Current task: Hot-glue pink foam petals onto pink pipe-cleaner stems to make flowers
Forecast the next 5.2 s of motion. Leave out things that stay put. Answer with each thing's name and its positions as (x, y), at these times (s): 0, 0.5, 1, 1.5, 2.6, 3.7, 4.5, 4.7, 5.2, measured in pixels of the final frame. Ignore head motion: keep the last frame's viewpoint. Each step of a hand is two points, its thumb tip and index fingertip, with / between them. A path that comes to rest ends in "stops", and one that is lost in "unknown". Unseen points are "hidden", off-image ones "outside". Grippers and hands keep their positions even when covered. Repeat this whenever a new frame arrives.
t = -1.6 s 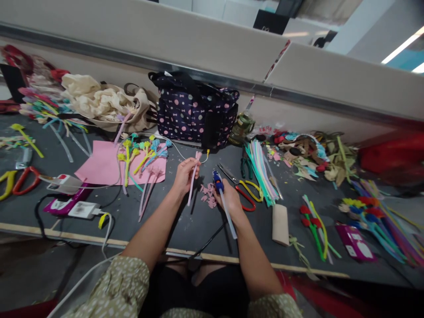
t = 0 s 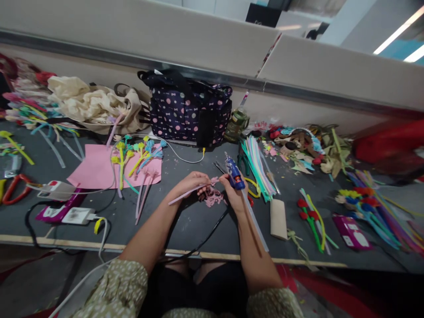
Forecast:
blue hot glue gun: (235, 175) (230, 176) (229, 177) (229, 177) (237, 175) (224, 181) stops
pink pipe-cleaner flower stem: (192, 191) (191, 191) (192, 193) (192, 194) (201, 188) (200, 182) stops
left hand: (212, 182)/(210, 187) (213, 184)/(210, 188) (214, 184)/(210, 188) (214, 184)/(210, 189) (209, 173)/(208, 176) (206, 167)/(205, 169) stops
right hand: (223, 177)/(225, 178) (221, 180)/(222, 179) (220, 180)/(222, 180) (220, 180)/(221, 180) (224, 177)/(224, 177) (212, 182)/(212, 186) stops

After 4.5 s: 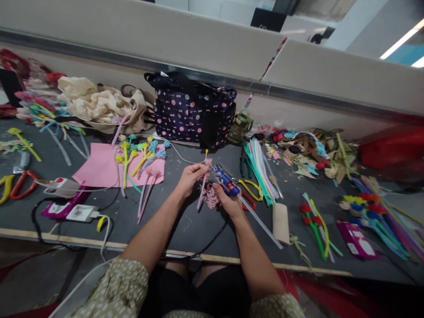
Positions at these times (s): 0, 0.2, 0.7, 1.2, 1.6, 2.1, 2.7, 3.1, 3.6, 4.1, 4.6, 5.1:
blue hot glue gun: (227, 183) (226, 183) (225, 183) (225, 183) (233, 179) (218, 184) (236, 178) (243, 177) (244, 178) (243, 177) (241, 178) (237, 181)
pink pipe-cleaner flower stem: (203, 184) (203, 184) (203, 183) (203, 181) (200, 180) (198, 179) (199, 184) (201, 186) (199, 193) (200, 196) stops
left hand: (209, 168)/(208, 171) (209, 168)/(208, 171) (208, 168)/(208, 171) (208, 167)/(207, 171) (204, 165)/(204, 167) (202, 164)/(202, 166) (206, 167)/(206, 170) (210, 170)/(209, 174) (214, 179)/(213, 182) (217, 185)/(215, 188) stops
right hand: (214, 185)/(214, 188) (214, 185)/(214, 188) (212, 186)/(213, 188) (212, 186)/(213, 187) (223, 180)/(225, 182) (216, 191)/(218, 189) (223, 181)/(225, 182) (228, 179)/(232, 179) (229, 178)/(232, 178) (229, 178)/(230, 178) (228, 178)/(229, 179) (227, 180)/(228, 181)

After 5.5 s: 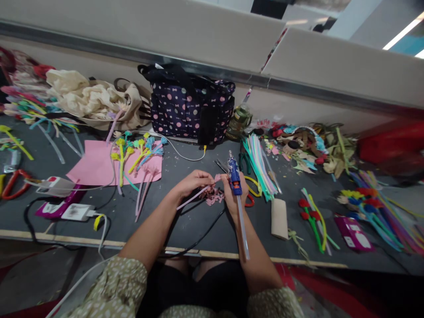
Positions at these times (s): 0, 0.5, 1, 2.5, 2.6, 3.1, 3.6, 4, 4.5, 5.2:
blue hot glue gun: (235, 178) (234, 178) (239, 179) (226, 179) (224, 179) (223, 180) (224, 180) (224, 180) (222, 180) (223, 175)
pink pipe-cleaner flower stem: (197, 194) (197, 194) (200, 192) (197, 177) (197, 177) (197, 178) (197, 179) (197, 179) (197, 179) (195, 175)
left hand: (215, 183)/(214, 186) (215, 183)/(214, 186) (216, 178)/(214, 183) (204, 164)/(204, 166) (204, 164)/(204, 166) (206, 165)/(205, 167) (206, 165)/(205, 167) (206, 165)/(205, 167) (206, 165)/(205, 166) (201, 161)/(202, 163)
right hand: (224, 178)/(226, 177) (224, 178)/(226, 178) (227, 178)/(228, 173) (214, 181)/(213, 184) (212, 182)/(212, 184) (211, 182)/(212, 183) (211, 182)/(214, 185) (211, 182)/(214, 185) (210, 182)/(213, 185) (216, 181)/(219, 180)

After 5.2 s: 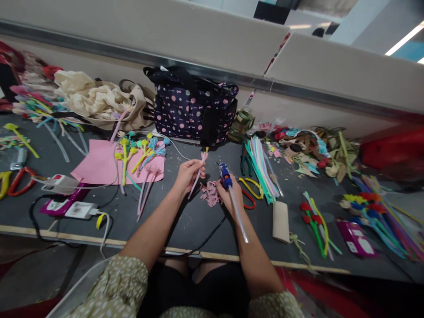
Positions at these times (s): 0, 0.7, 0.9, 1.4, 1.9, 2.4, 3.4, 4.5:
blue hot glue gun: (225, 177) (211, 185) (211, 185) (210, 185) (230, 176) (242, 175) (240, 178) (239, 179)
pink pipe-cleaner flower stem: (197, 176) (193, 174) (193, 174) (194, 174) (197, 178) (201, 185) (203, 189) (203, 190)
left hand: (204, 162)/(204, 164) (197, 159)/(197, 161) (197, 158)/(197, 161) (198, 159)/(198, 161) (205, 164)/(204, 166) (214, 176)/(212, 179) (216, 183)/(214, 185) (217, 183)/(215, 186)
right hand: (218, 182)/(221, 181) (208, 195)/(213, 190) (210, 194)/(213, 189) (209, 194)/(213, 190) (219, 182)/(219, 181) (228, 176)/(229, 177) stops

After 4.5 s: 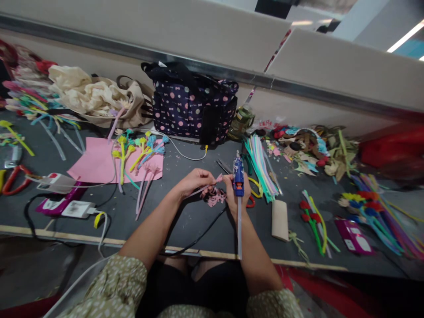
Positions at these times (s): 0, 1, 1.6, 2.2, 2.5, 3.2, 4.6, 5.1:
blue hot glue gun: (238, 178) (247, 178) (238, 177) (226, 179) stops
pink pipe-cleaner flower stem: (202, 189) (201, 183) (200, 177) stops
left hand: (217, 182)/(214, 185) (215, 173)/(213, 176) (210, 165)/(207, 167) stops
right hand: (226, 177)/(229, 179) (233, 176)/(234, 174) (227, 177)/(224, 178) (214, 182)/(214, 184) stops

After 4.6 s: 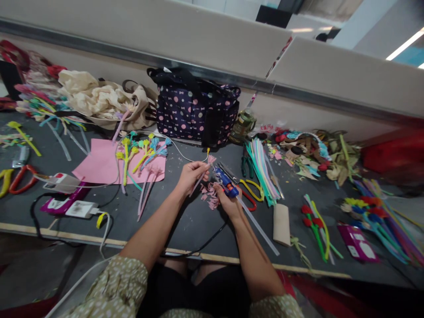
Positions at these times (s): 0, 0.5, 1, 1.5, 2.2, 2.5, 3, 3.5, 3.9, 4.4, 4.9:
blue hot glue gun: (225, 182) (227, 181) (225, 182) (237, 178) (219, 179) (219, 180) (221, 180) (229, 177) (237, 177) (243, 177) (241, 176)
pink pipe-cleaner flower stem: (201, 178) (200, 178) (201, 178) (198, 175) (198, 176) (198, 175) (199, 177) (199, 177) (200, 178) (204, 184) (204, 186)
left hand: (211, 166)/(208, 168) (211, 166)/(208, 168) (210, 166)/(208, 168) (206, 163)/(203, 165) (206, 164)/(204, 166) (206, 164)/(204, 166) (207, 164)/(204, 167) (207, 165)/(205, 167) (210, 167)/(207, 169) (216, 177)/(213, 179) (217, 180)/(214, 183)
right hand: (215, 186)/(215, 187) (215, 186)/(216, 185) (214, 186)/(214, 185) (226, 179)/(227, 181) (220, 184)/(220, 184) (218, 184)/(219, 184) (217, 186)/(220, 183) (222, 183)/(222, 181) (224, 179)/(226, 180) (228, 179)/(231, 179) (227, 178)/(229, 180)

